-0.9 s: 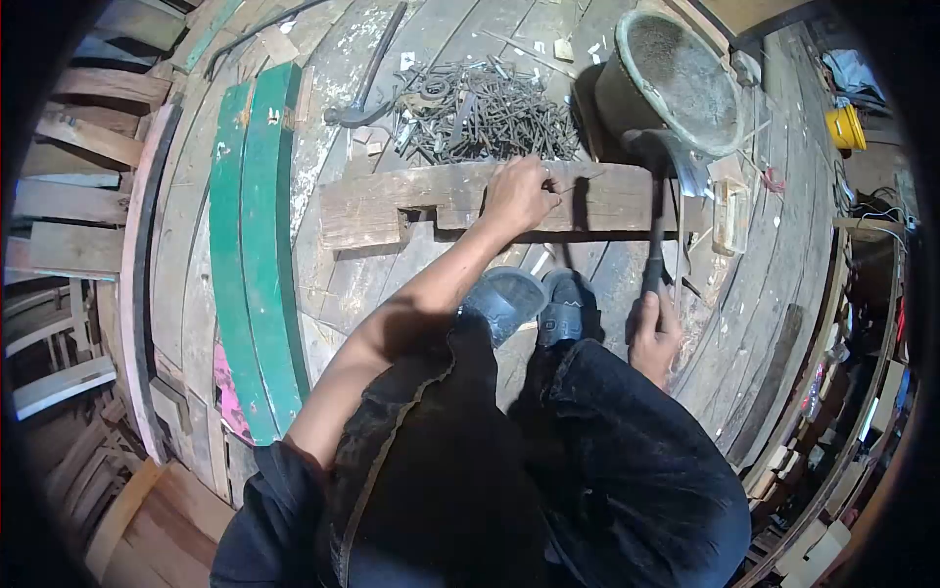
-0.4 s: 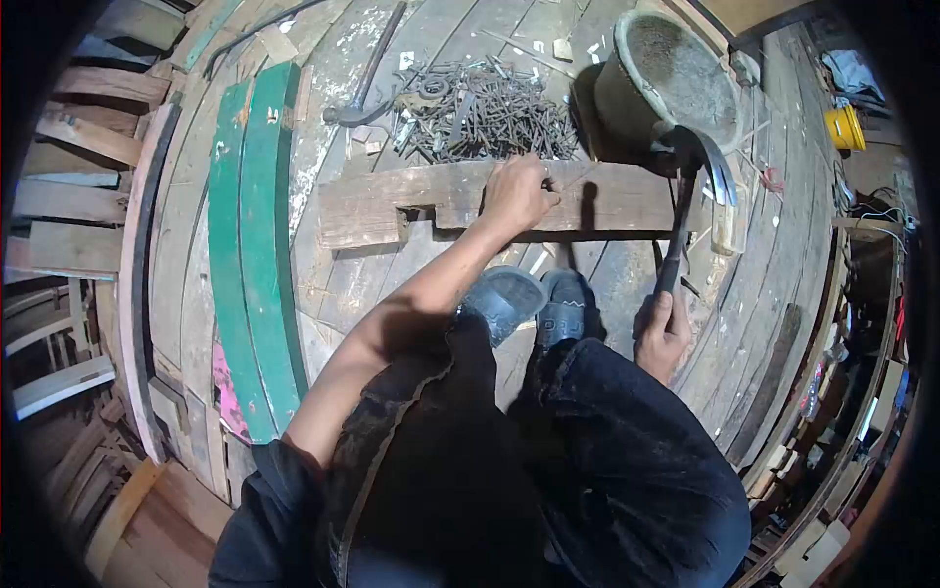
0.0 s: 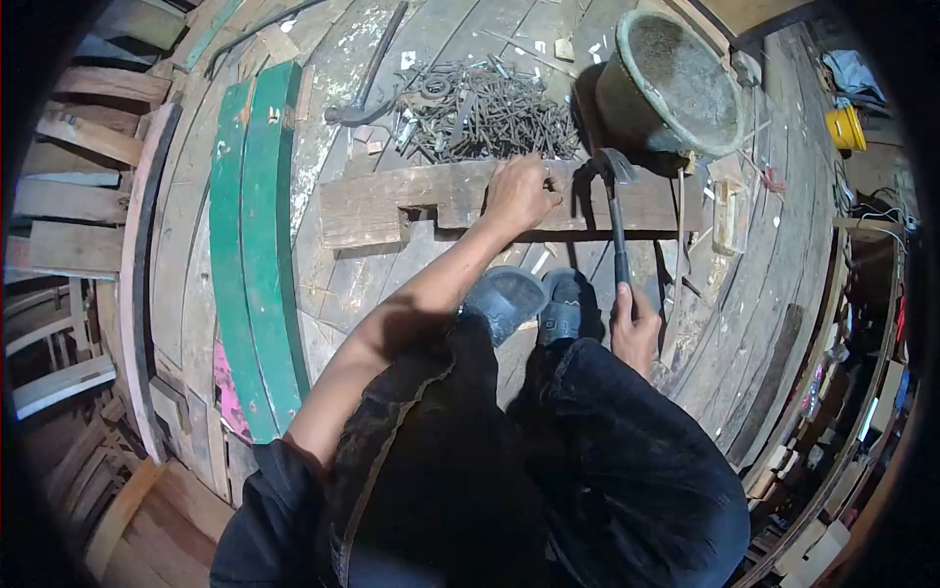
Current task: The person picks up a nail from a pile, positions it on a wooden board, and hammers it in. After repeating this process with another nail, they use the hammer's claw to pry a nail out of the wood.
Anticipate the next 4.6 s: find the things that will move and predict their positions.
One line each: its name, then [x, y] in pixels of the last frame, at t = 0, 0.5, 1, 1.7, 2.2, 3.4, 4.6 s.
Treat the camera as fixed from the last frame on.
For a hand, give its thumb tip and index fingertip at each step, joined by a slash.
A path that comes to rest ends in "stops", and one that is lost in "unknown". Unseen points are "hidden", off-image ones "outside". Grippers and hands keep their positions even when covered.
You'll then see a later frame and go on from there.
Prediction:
claw hammer with black handle: [618, 238] [622, 236] [628, 253] stops
left hand: [554, 199]/[549, 190] [557, 194]/[552, 188] [557, 194]/[553, 178] [691, 46]/[686, 19] [467, 113]/[466, 114] [460, 120]/[456, 121] [437, 112]/[420, 99]
right hand: [626, 285]/[621, 297] [627, 281]/[619, 299] [630, 297]/[600, 299] [608, 303]/[585, 315] stops

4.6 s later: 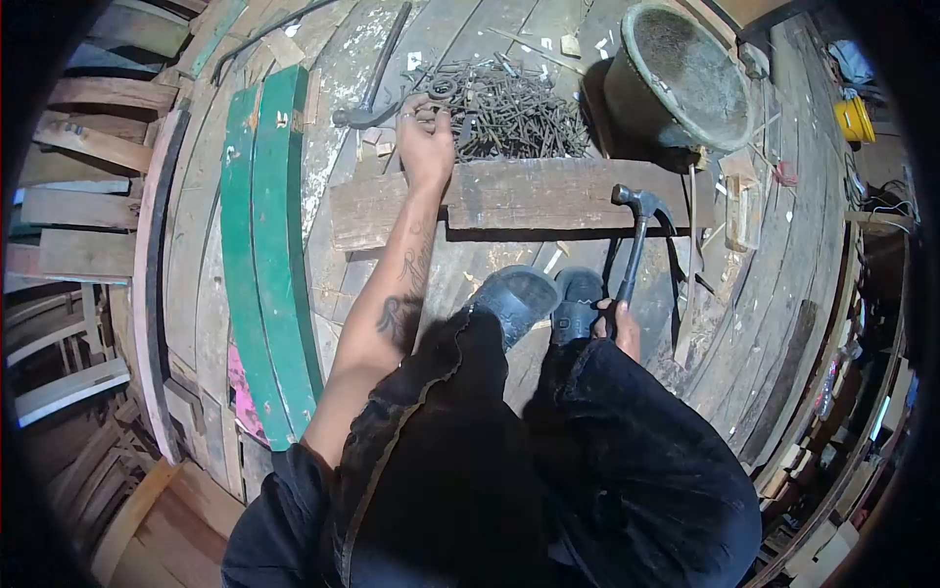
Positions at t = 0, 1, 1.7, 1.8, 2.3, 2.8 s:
left hand: [444, 113]/[427, 100] [491, 102]/[488, 104] [520, 142]/[532, 105] [512, 140]/[524, 102] [505, 129]/[510, 93] [447, 109]/[450, 99]

